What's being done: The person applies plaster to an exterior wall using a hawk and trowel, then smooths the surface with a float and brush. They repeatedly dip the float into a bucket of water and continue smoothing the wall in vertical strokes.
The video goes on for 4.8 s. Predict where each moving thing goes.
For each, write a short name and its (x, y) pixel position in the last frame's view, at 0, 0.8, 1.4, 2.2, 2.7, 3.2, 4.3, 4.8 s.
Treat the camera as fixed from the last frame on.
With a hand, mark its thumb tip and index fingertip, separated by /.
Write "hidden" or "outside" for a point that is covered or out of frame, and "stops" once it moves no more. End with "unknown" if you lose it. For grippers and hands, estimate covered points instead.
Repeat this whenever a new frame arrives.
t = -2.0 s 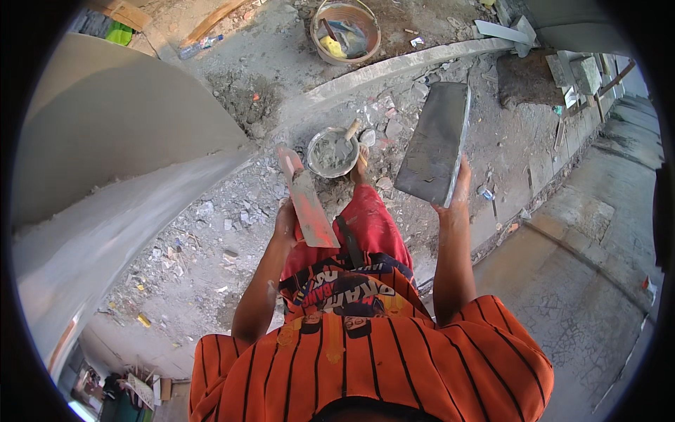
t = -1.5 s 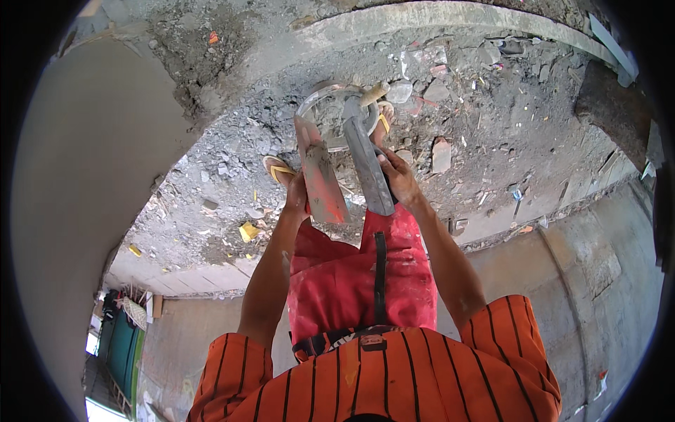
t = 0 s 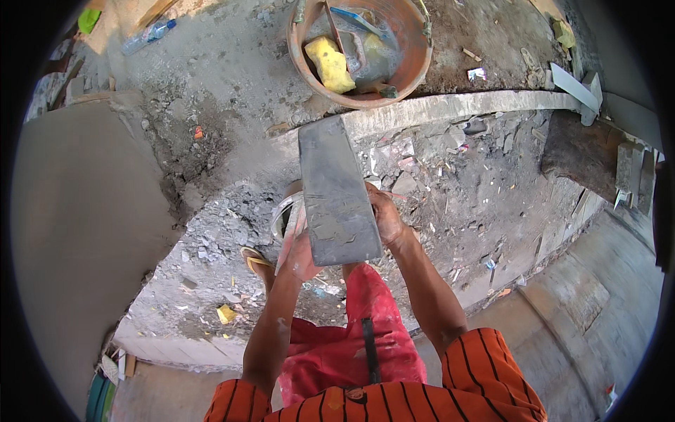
large black float: (337, 192) (311, 89) (360, 81) (338, 78) (327, 79) hidden hidden hidden
green-tipped paintbrush: (384, 90) (384, 60) (403, 33) (395, 46) (400, 66) hidden hidden hidden
left hand: (312, 223)/(328, 215) (279, 99)/(300, 93) (341, 69)/(345, 78) (326, 71)/(323, 80) (306, 76)/(326, 77) unknown
right hand: (356, 191)/(337, 177) (400, 72)/(397, 68) (427, 70)/(423, 51) (412, 81)/(409, 64) (423, 102)/(417, 79) (379, 143)/(387, 115) (365, 232)/(364, 230) (343, 228)/(336, 212)

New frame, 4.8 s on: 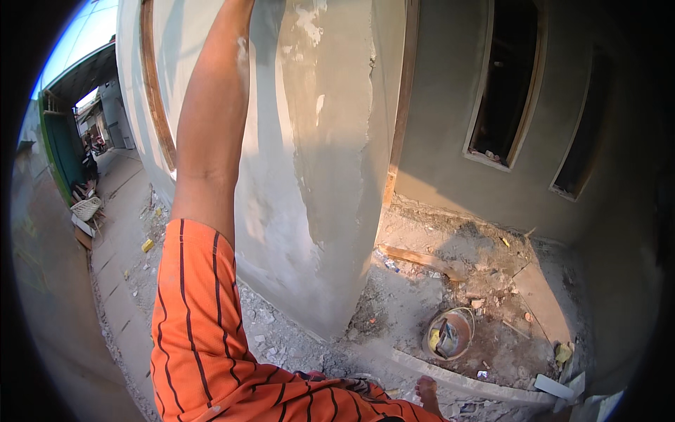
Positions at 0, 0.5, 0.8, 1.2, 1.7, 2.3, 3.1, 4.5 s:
large black float: (320, 229) (314, 293) (282, 131) (333, 155) (317, 181) (301, 207) (299, 281) (341, 378)
left hand: outside (314, 304)/(304, 295) (290, 152)/(276, 138) (324, 175)/(317, 151) outside (329, 226)/(314, 203) (309, 279)/(300, 279) (338, 374)/(332, 376)
right hand: (418, 381)/(418, 378) (404, 416)/(404, 418) (432, 384)/(432, 381) (398, 394)/(397, 393) (411, 378)/(413, 375) (406, 407)/(408, 407) (407, 414)/(408, 414) (413, 421)/(414, 420)

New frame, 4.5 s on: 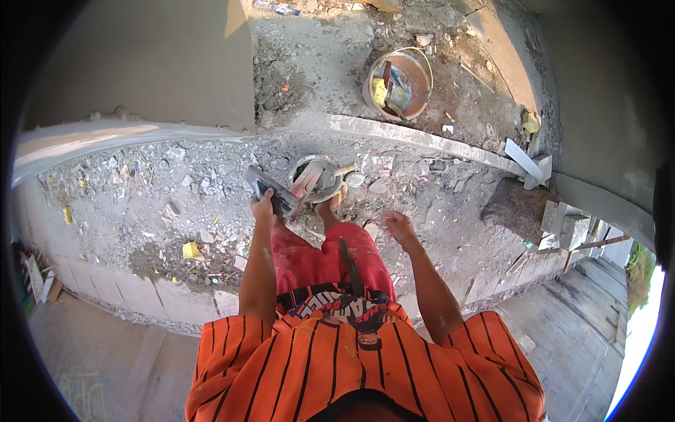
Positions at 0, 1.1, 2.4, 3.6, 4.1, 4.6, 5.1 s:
large black float: (273, 191) (339, 167) (339, 167) hidden hidden hidden hidden
small blue float: hidden (411, 79) (384, 94) (192, 251) hidden hidden (70, 146)
green-tipped paintbrush: (393, 108) (393, 108) (414, 98) hidden hidden hidden hidden
left hand: (268, 187)/(264, 191) (363, 103)/(365, 104) (379, 98)/(381, 94) (172, 263)/(158, 222) unknown
right hand: (385, 217)/(385, 210) (429, 77)/(424, 75) (407, 112)/(417, 99) (346, 233)/(348, 228) (342, 223)/(343, 221) (346, 195)/(346, 194) (358, 222)/(357, 219)

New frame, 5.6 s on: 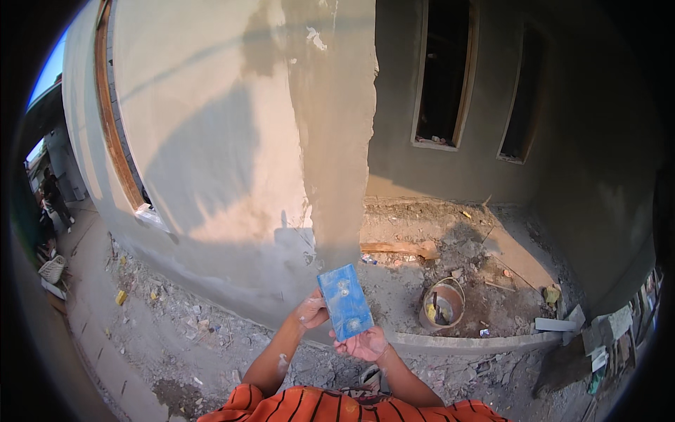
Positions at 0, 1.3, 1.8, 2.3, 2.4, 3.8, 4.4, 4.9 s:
small blue float: (345, 303) (330, 143) hidden hidden hidden outside (343, 216) (333, 110)
left hand: (331, 298)/(341, 286) (279, 355)/(280, 353) (294, 336)/(294, 332) (295, 328)/(297, 323) (296, 328)/(297, 324) (291, 321)/(292, 315) (291, 331)/(295, 321) (233, 213)/(232, 204)
right hand: (364, 320)/(338, 325) (345, 184)/(332, 160) outside outside outside outside (351, 224)/(344, 203) (342, 122)/(351, 99)

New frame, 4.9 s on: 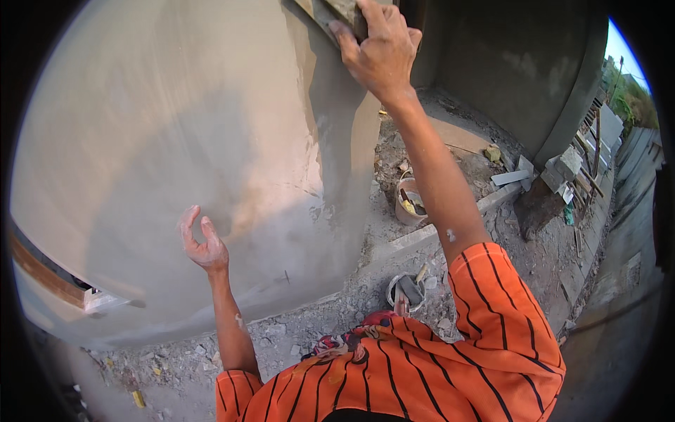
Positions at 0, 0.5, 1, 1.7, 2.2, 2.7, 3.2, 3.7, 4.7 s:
small blue float: (332, 15) (339, 161) (346, 213) (430, 233) (476, 381) (452, 319) (392, 294) (337, 232) (315, 291)
green-tipped paintbrush: hidden hidden hidden (435, 200) (436, 202) (440, 199) (360, 286) (303, 302) (290, 285)
left hand: (207, 216)/(200, 203) (192, 134)/(169, 120) (180, 143)/(155, 136) (152, 249)/(140, 250) (424, 206)/(431, 199) (433, 200)/(429, 198) (354, 288)/(351, 285) (290, 306)/(287, 302) (265, 280)/(269, 276)
right hand: (346, 29)/outside (344, 173)/(345, 159) (350, 222)/(344, 213) (435, 235)/(434, 235) (479, 382)/(479, 386) (458, 322)/(453, 319) (402, 293)/(393, 290) (333, 243)/(347, 241) (322, 289)/(315, 281)

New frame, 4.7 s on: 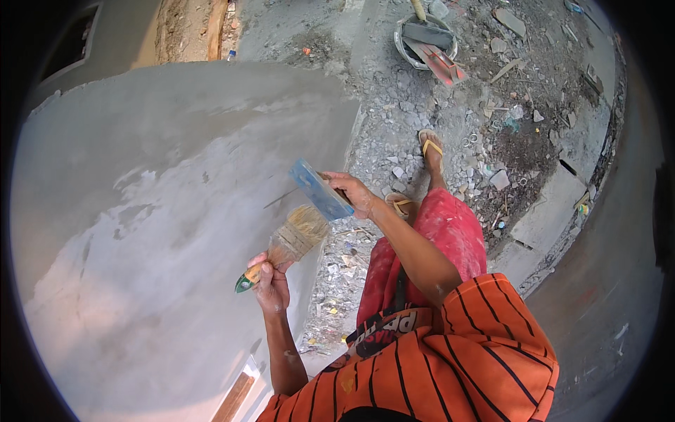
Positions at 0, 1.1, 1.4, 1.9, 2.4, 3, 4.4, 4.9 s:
small blue float: (322, 190) (314, 135) (65, 208) (287, 269) (287, 91) (52, 284) (346, 101) (203, 132)
green-tipped paintbrush: (283, 247) (275, 278) (273, 302) (247, 299) (269, 291) (252, 308) (301, 255) (322, 227)
left hand: (265, 266)/(262, 254) (266, 292)/(264, 284) (268, 298)/(266, 290) (227, 311)/(223, 297) (251, 310)/(248, 301) (261, 293)/(260, 281) (283, 268)/(283, 262) (300, 259)/(299, 253)
right hand: (324, 180)/(310, 176) (308, 124)/(313, 121) (89, 228)/(94, 186) (283, 263)/(266, 252) (284, 97)/(296, 83) (85, 275)/(74, 266) (347, 98)/(351, 100) (218, 154)/(228, 123)

